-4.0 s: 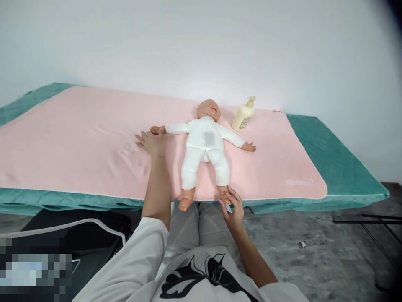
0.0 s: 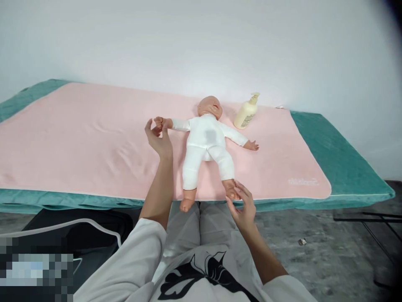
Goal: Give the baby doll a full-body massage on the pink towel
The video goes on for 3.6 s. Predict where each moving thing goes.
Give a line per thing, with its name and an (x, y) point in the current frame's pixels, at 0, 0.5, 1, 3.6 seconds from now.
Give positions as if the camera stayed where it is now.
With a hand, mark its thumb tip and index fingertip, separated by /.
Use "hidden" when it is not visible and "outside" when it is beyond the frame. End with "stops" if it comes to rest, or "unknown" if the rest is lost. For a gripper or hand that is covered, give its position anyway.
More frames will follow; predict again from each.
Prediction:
baby doll with white cloth body: (207, 136) (207, 137) (208, 137) (242, 140)
right hand: (228, 196)/(236, 188) (221, 202)/(227, 194) (242, 177)/(239, 169) unknown

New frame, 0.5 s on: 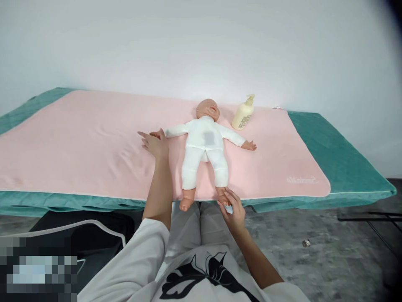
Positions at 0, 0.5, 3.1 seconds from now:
baby doll with white cloth body: (205, 138) (205, 138) (236, 140)
right hand: (220, 201)/(225, 192) (240, 176)/(237, 168) unknown

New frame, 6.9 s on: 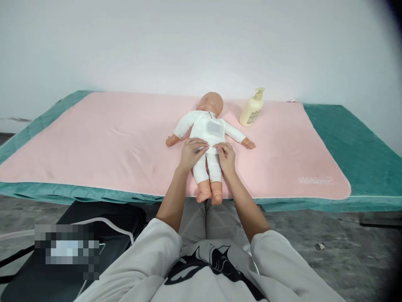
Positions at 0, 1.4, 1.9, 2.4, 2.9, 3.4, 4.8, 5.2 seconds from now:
left hand: (209, 147)/(208, 146) (208, 139)/(210, 139) (209, 139)/(211, 136) (209, 136)/(212, 129) (208, 135)/(211, 129) (206, 132)/(213, 124) (211, 129)/(212, 123) (209, 126)/(212, 120)
right hand: (219, 146)/(213, 148) (217, 138)/(213, 139) (217, 137)/(211, 138) (218, 131)/(212, 130) (218, 129)/(212, 130) (217, 127)/(212, 126) (216, 125)/(211, 124) (215, 123)/(211, 120)

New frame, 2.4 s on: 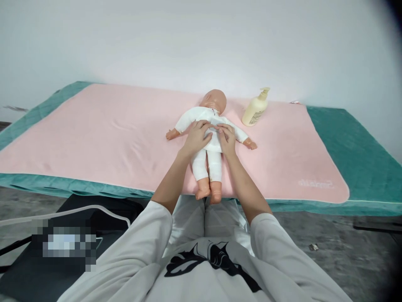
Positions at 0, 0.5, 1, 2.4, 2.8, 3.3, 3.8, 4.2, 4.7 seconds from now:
left hand: (211, 134)/(214, 127) (210, 133)/(213, 128) (209, 131)/(215, 123) (213, 128)/(215, 122) (212, 125)/(215, 119) (213, 123)/(214, 119) (211, 120)/(213, 115) (205, 135)/(207, 142) (208, 140)/(209, 145)
right hand: (220, 130)/(215, 129) (220, 128)/(214, 129) (220, 126)/(214, 124) (218, 124)/(213, 123) (218, 121)/(214, 119) (217, 121)/(213, 119) (220, 124)/(218, 119) (226, 139)/(220, 139) (220, 143)/(214, 147)

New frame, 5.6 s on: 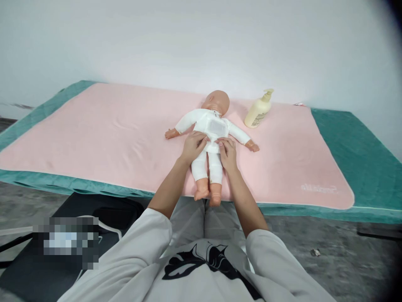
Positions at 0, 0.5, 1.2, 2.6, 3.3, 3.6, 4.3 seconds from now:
left hand: (207, 138)/(209, 142) (206, 136)/(209, 140) (206, 138)/(211, 137) (212, 134)/(214, 124) (213, 132)/(215, 124) (213, 129)/(215, 119) (214, 128)/(217, 121)
right hand: (220, 142)/(214, 142) (219, 144)/(216, 141) (218, 143)/(215, 138) (216, 135)/(215, 126) (215, 130)/(213, 124) (216, 128)/(214, 121) (216, 127)/(214, 120)

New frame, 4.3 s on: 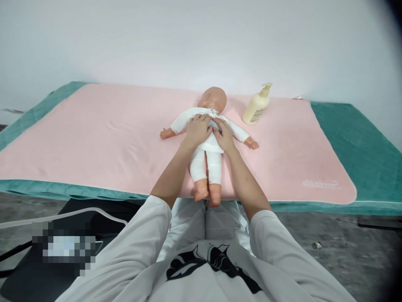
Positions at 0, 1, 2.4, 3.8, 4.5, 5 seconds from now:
left hand: (211, 126)/(214, 119) (209, 120)/(212, 116) (212, 138)/(211, 138) (210, 134)/(211, 131) (213, 131)/(214, 122) (213, 131)/(214, 124)
right hand: (213, 126)/(211, 119) (217, 122)/(214, 117) (218, 141)/(215, 140) (216, 136)/(213, 132) (215, 129)/(214, 122) (215, 130)/(212, 124)

